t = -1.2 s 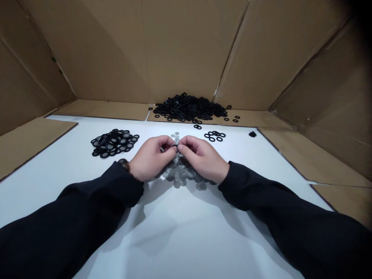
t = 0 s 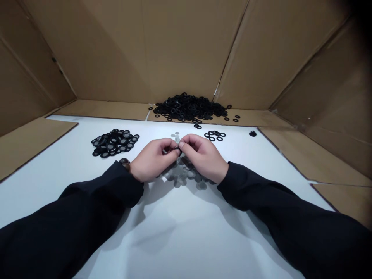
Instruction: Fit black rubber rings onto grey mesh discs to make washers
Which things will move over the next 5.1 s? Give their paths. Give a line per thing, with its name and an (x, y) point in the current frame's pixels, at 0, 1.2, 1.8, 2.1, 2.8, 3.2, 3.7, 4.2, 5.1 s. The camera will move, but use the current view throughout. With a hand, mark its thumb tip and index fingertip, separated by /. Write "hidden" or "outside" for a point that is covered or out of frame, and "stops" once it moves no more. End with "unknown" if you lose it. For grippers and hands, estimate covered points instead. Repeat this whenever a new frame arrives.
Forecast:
black rubber ring: (178, 149) (175, 146) (175, 148) (177, 150) (172, 147) (140, 135) hidden hidden hidden
grey mesh disc: (178, 149) (176, 147) (175, 148) (177, 150) (172, 147) (140, 135) hidden hidden hidden
black rubber ring: hidden hidden hidden hidden hidden hidden (185, 142) (175, 146) (175, 146)
left hand: (182, 149)/(178, 156) (180, 146)/(177, 151) (180, 149)/(177, 152) (181, 151)/(180, 153) (178, 148)/(175, 151) (142, 134)/(143, 133) (155, 137)/(157, 136) (178, 144)/(174, 150) (177, 146)/(177, 149)
right hand: (180, 144)/(180, 149) (180, 148)/(182, 152) (178, 156)/(178, 146) (181, 155)/(174, 147) (190, 146)/(180, 128) (213, 134)/(211, 135) (183, 142)/(186, 140) (187, 148)/(182, 146) (177, 150)/(181, 142)

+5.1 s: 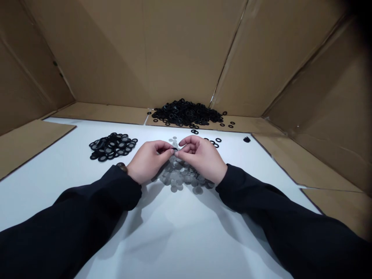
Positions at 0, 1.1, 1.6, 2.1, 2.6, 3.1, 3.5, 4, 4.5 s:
grey mesh disc: (176, 153) (175, 152) (174, 149) (174, 146) (174, 147) (174, 145) (172, 147) (174, 150) (172, 153)
left hand: (176, 150)/(176, 154) (172, 151)/(175, 153) (175, 147)/(174, 153) (176, 144)/(175, 150) (176, 144)/(175, 151) (178, 143)/(174, 151) (177, 146)/(173, 152) (177, 153)/(174, 155) (174, 159)/(173, 159)
right hand: (176, 155)/(180, 146) (175, 152)/(180, 150) (176, 152)/(177, 155) (175, 150)/(178, 153) (173, 151)/(176, 154) (172, 148)/(176, 152) (174, 149)/(176, 150) (176, 151)/(178, 154) (173, 154)/(175, 153)

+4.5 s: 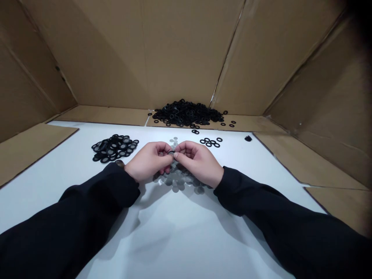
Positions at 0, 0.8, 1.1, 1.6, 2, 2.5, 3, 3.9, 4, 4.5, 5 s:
left hand: (174, 159)/(173, 159) (178, 150)/(174, 152) (177, 155)/(174, 156) (176, 148)/(173, 153) (175, 147)/(173, 153) (176, 152)/(174, 156) (177, 148)/(175, 153) stops

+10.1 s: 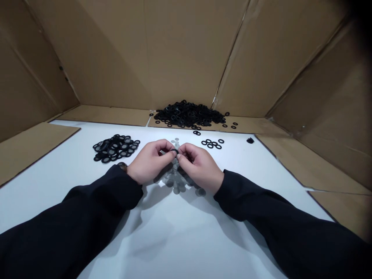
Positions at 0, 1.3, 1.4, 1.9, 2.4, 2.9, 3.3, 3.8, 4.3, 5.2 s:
right hand: (179, 157)/(179, 160) (181, 154)/(180, 155) (180, 154)/(179, 155) (181, 151)/(181, 154) (180, 150)/(179, 153) (180, 151)/(181, 155) (180, 150)/(179, 153) (180, 151)/(179, 155) (181, 156)/(180, 159) (182, 158)/(182, 160)

